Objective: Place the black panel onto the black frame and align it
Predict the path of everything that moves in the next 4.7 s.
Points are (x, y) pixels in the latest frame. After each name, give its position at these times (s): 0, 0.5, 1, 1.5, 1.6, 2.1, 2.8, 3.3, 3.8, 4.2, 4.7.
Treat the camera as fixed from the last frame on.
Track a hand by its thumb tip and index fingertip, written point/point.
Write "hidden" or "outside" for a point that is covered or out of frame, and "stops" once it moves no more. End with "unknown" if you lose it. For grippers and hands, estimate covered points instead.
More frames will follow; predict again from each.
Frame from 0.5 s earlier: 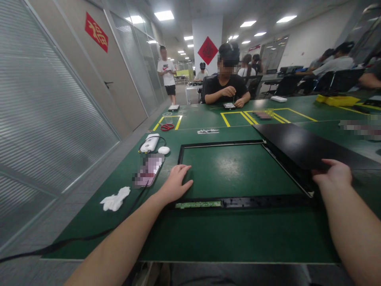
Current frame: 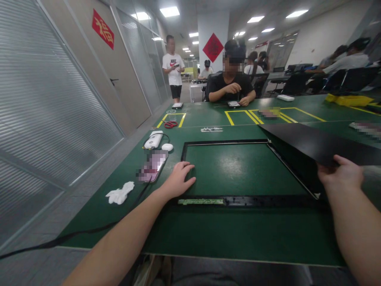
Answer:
black flat panel: hidden hidden (257, 146) (234, 152) (230, 155) (229, 158) (229, 160) (231, 164) (233, 166) stops
left hand: (194, 178)/(195, 168) (193, 173)/(193, 163) (176, 153)/(181, 152) (175, 156)/(175, 150) (173, 155)/(173, 148) (177, 157)/(175, 150) (180, 160)/(177, 153) (183, 166)/(179, 159) (185, 167)/(181, 162) (186, 169)/(184, 164) (187, 170)/(185, 164)

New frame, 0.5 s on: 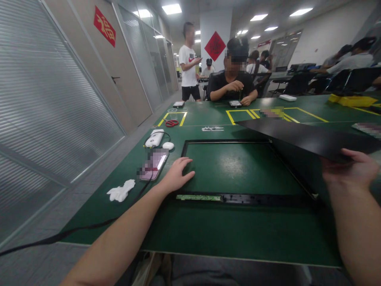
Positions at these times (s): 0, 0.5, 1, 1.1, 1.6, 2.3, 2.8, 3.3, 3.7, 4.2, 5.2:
black flat panel: hidden (258, 146) (235, 152) (232, 154) (231, 157) (230, 160) (232, 163) (234, 165) stops
left hand: (193, 172)/(194, 162) (177, 152)/(182, 151) (176, 155)/(176, 148) (174, 154)/(174, 147) (178, 155)/(176, 149) (181, 159)/(178, 152) (184, 165)/(180, 158) (186, 166)/(182, 161) (187, 168)/(184, 163) stops

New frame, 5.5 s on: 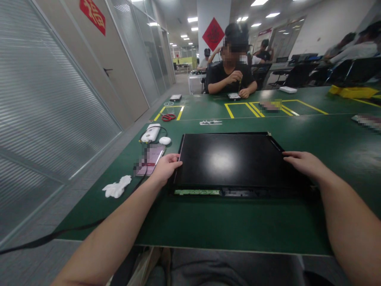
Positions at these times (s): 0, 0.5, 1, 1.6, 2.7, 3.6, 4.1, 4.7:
left hand: (185, 164)/(182, 157) (184, 164)/(182, 158) (184, 165)/(182, 160) (184, 166)/(182, 161) (183, 163)/(181, 155) (181, 165)/(181, 156) (182, 165)/(182, 158) (175, 166)/(182, 153)
right hand: (284, 158)/(281, 156) (292, 165)/(280, 156) (293, 165)/(280, 156) (292, 165)/(280, 156) (292, 167)/(281, 156) (292, 167)/(279, 156) (291, 166)/(280, 155) (286, 161)/(280, 155)

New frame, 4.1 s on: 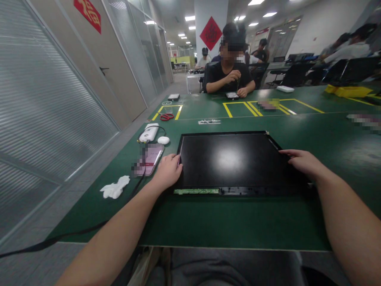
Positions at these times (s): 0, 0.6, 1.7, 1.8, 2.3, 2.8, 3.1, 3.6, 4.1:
left hand: (181, 164)/(181, 157) (174, 166)/(181, 152) (176, 154)/(172, 146) (177, 155)/(172, 146) (180, 153)/(179, 147) (185, 158)/(182, 157) (188, 162)/(182, 159) unknown
right hand: (289, 164)/(278, 154) (284, 159)/(278, 154) (282, 158)/(278, 154) (282, 158)/(278, 154) (282, 158)/(278, 154) (282, 159)/(278, 154) (282, 158)/(278, 154) (281, 158)/(279, 154) (282, 151)/(283, 149)

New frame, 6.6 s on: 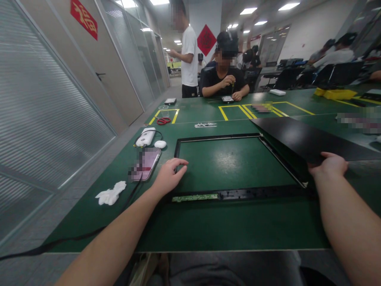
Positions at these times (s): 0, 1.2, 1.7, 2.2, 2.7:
black flat panel: hidden (271, 134) (236, 149) (223, 154) (222, 156)
left hand: (185, 167)/(188, 166) (177, 156)/(179, 154) (172, 156)/(177, 150) (169, 154)/(171, 149) (172, 157)/(171, 152)

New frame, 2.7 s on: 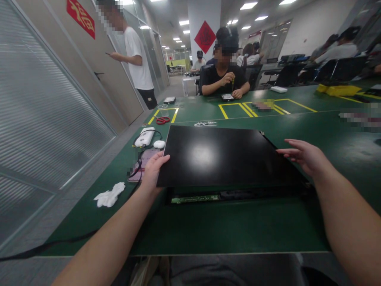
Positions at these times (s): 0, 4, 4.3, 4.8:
black flat panel: (222, 156) (227, 160) stops
left hand: (171, 157)/(170, 152) (181, 162)/(178, 157) (179, 162)/(176, 159) (179, 166)/(177, 162)
right hand: (286, 144)/(284, 142) (279, 152)/(280, 153) stops

